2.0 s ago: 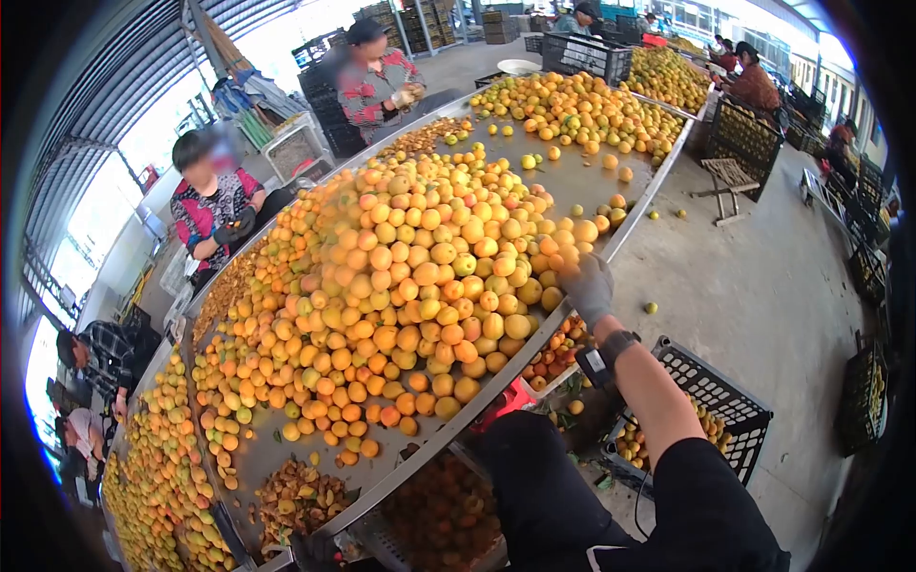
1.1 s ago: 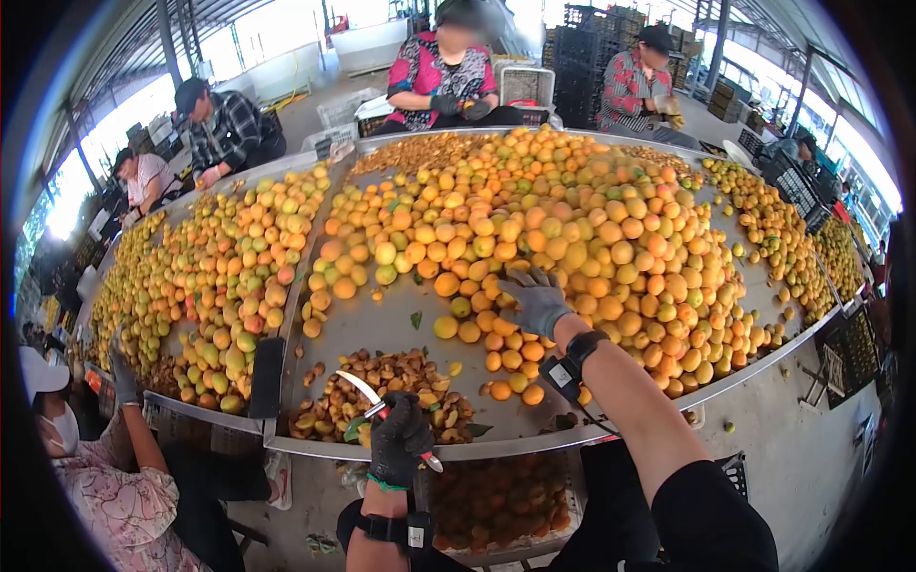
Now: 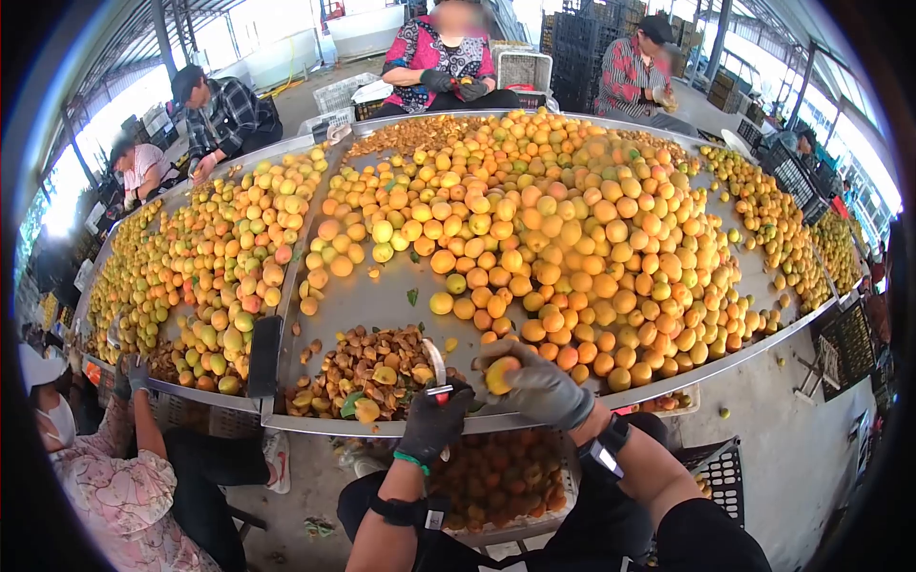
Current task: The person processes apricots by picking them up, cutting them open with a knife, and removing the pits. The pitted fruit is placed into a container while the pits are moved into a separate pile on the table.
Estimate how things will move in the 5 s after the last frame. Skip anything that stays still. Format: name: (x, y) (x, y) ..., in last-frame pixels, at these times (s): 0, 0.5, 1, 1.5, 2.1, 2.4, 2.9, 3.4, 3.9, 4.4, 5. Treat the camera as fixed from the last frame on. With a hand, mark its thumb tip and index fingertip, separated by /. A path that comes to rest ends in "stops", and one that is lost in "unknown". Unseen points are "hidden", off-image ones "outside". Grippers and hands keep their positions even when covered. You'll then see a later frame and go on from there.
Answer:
curved knife with red handle: (439, 380) (490, 380) (466, 359) (489, 374) (478, 374) (481, 382) (478, 379) (487, 387) (493, 407) (493, 404) (479, 380)
yellow-orange apricot: (502, 375) (527, 352) (527, 334) (509, 355) (517, 346) (515, 352) (500, 373) (508, 375) (507, 385) (503, 378) (518, 349)
left hand: (465, 397)/(466, 392) (482, 391)/(489, 381) (476, 378)/(476, 370) (481, 395)/(473, 370) (481, 397)/(472, 380) (488, 400)/(477, 384) (482, 403)/(475, 387) (495, 405)/(483, 392) (497, 419)/(489, 397) (494, 412)/(485, 392) (494, 409)/(478, 365)
right hand: (504, 373)/(487, 352) (509, 357)/(500, 353) (541, 331)/(524, 312) (515, 358)/(505, 346) (519, 363)/(507, 330) (514, 373)/(501, 337) (490, 401)/(481, 368) (496, 400)/(491, 367) (504, 405)/(493, 380) (501, 397)/(487, 368) (513, 373)/(505, 340)

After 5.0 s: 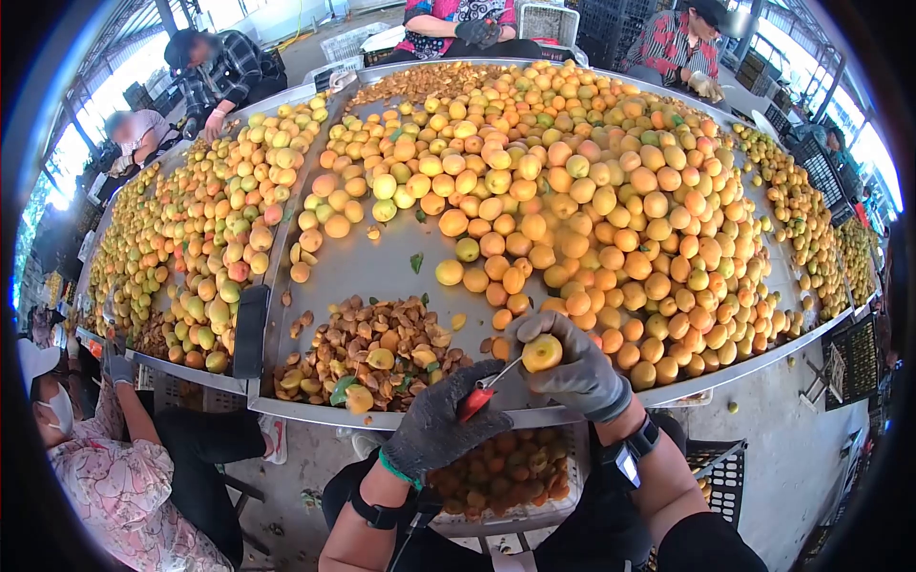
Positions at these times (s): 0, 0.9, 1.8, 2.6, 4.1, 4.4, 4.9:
curved knife with red handle: (490, 382) (497, 397) (497, 376) (484, 361) stops
yellow-orange apricot: (542, 353) (546, 359) (529, 345) (502, 338) (493, 336) (494, 334) (502, 344)
left hand: (505, 419)/(490, 363) (507, 404)/(495, 396) (513, 394)/(508, 384) (490, 375)/(477, 355) (486, 368)/(471, 353) (480, 373)/(467, 348) (481, 377)/(473, 353)
right hand: (534, 384)/(526, 340) (532, 396)/(537, 350) (526, 356)/(508, 326) (503, 348)/(494, 324) (501, 341)/(484, 329) (495, 340)/(482, 322) (490, 360)/(486, 331)

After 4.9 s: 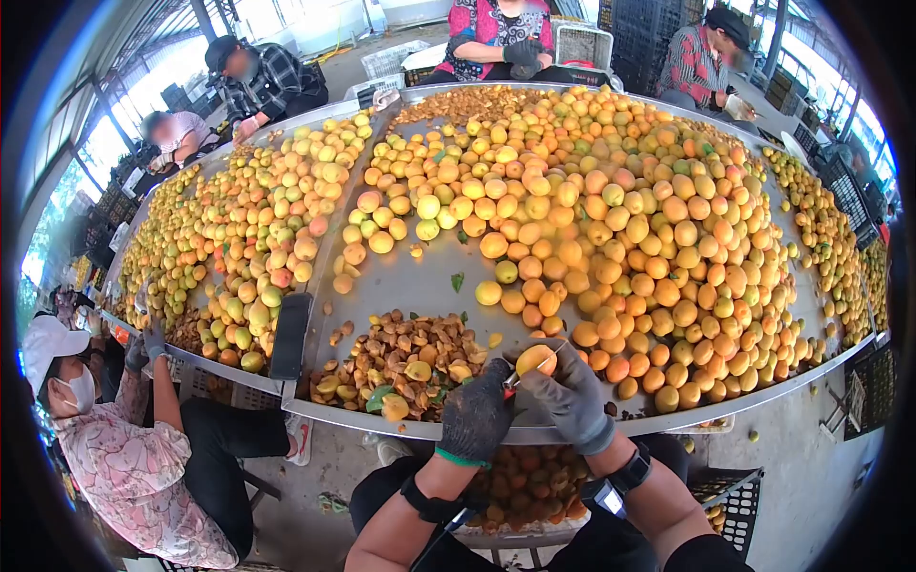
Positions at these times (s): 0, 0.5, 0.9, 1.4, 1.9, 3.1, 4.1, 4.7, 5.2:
curved knife with red handle: (515, 380) (527, 370) (519, 377) (525, 378) (519, 379) (528, 339) (401, 345) (451, 341) (476, 344)
left hand: (514, 393)/(508, 370) (526, 380)/(515, 367) (514, 387)/(506, 369) (532, 385)/(530, 359) (506, 393)/(501, 331) (527, 375)/(527, 347) (438, 373)/(443, 349) (486, 370)/(489, 345) (508, 373)/(511, 353)
right hand: (526, 376)/(522, 349) (554, 348)/(533, 340) (542, 359)/(534, 342) (538, 366)/(536, 343) (534, 363)/(527, 345) (514, 380)/(509, 362) (593, 330)/(592, 315) (577, 363)/(577, 339) (593, 384)/(578, 362)

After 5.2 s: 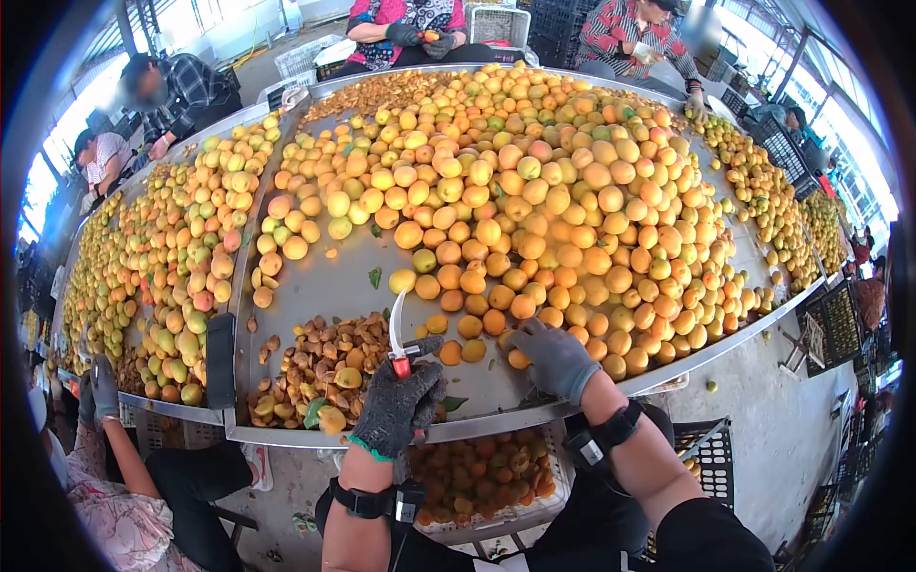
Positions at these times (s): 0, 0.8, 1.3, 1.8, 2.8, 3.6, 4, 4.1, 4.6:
curved knife with red handle: (398, 343) (406, 353) (414, 355) (429, 355) (450, 342) (468, 375) stops
orange apricot: hidden hidden (499, 294) (497, 346) (500, 343) (507, 356) (501, 367) stops
left hand: (436, 370)/(437, 347) (441, 383)/(441, 357) (445, 386)/(444, 367) (458, 385)/(457, 374) (467, 389)/(449, 365) (479, 416)/(464, 390) (483, 409)/(471, 395) stops
right hand: (532, 365)/(512, 344) (528, 323)/(527, 299) (507, 310)/(496, 280) (492, 371)/(489, 363) (486, 373)/(489, 334) (489, 396)/(485, 340) (484, 403)/(475, 344) (487, 402)/(477, 342) (487, 395)/(480, 343)

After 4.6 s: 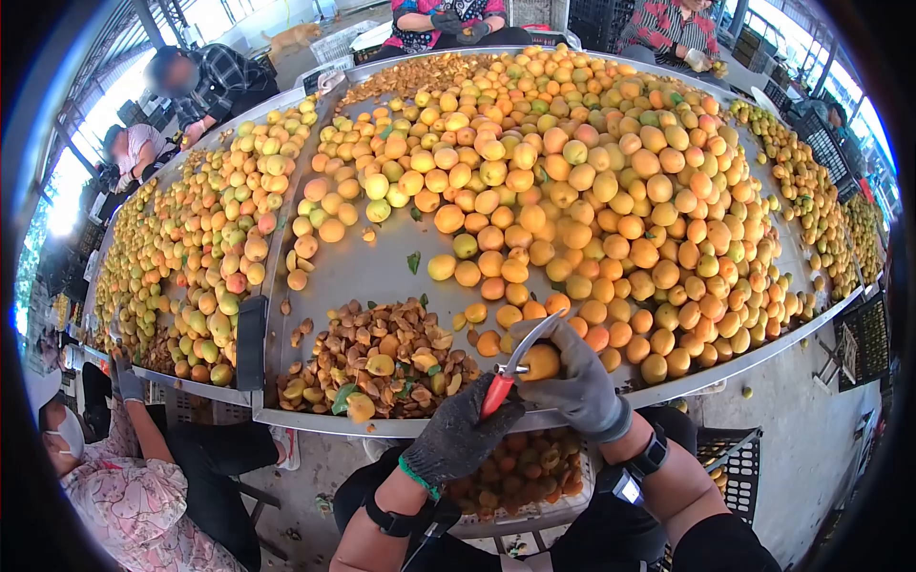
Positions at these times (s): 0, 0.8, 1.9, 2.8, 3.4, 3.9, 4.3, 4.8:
curved knife with red handle: (508, 369) (519, 381) (518, 389) (503, 366) (517, 382) stops
orange apricot: (538, 362) (538, 366) (563, 346) (555, 347) (559, 348) (562, 347) (569, 347) (572, 350)
left hand: (519, 409)/(508, 390) (518, 403)/(513, 384) (519, 421)/(511, 403) (510, 399)/(502, 375) (522, 409)/(509, 396) (527, 408)/(515, 397) (527, 406)/(515, 394) (532, 396)/(512, 394)
right hand: (522, 393)/(519, 337) (523, 393)/(518, 344) (550, 382)/(544, 325) (542, 378)/(534, 308) (546, 382)/(534, 291) (547, 384)/(537, 290) (554, 387)/(540, 289) (552, 387)/(551, 288)

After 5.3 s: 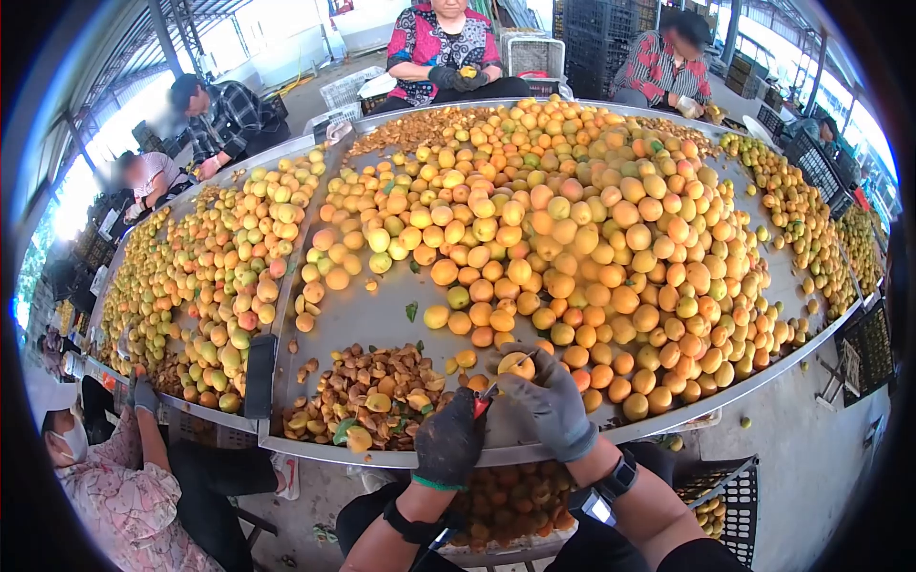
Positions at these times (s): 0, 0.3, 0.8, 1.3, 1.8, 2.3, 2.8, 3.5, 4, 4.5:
curved knife with red handle: (484, 399) (484, 393) (478, 394) (487, 398) (478, 397) (478, 394) (468, 398) (470, 398) (469, 390) (420, 366)
orange apricot: (517, 368) (503, 374) (496, 379) (494, 381) (490, 383) (491, 377) (491, 380) (481, 384) (479, 378) (506, 383)
left hand: (486, 408)/(472, 402) (473, 408)/(468, 391) (463, 411)/(459, 396) (477, 414)/(470, 395) (459, 411)/(459, 389) (461, 411)/(458, 389) (453, 414)/(452, 395) (452, 415)/(451, 396) (461, 403)/(451, 384) (441, 400)/(439, 402)
right hand: (504, 380)/(503, 351) (508, 370)/(488, 357) (495, 377)/(489, 366) (502, 367)/(489, 379) (486, 382)/(481, 384) (489, 377)/(483, 385) (497, 382)/(493, 379) (491, 369)/(476, 372) (473, 387)/(475, 369) (511, 366)/(497, 356)

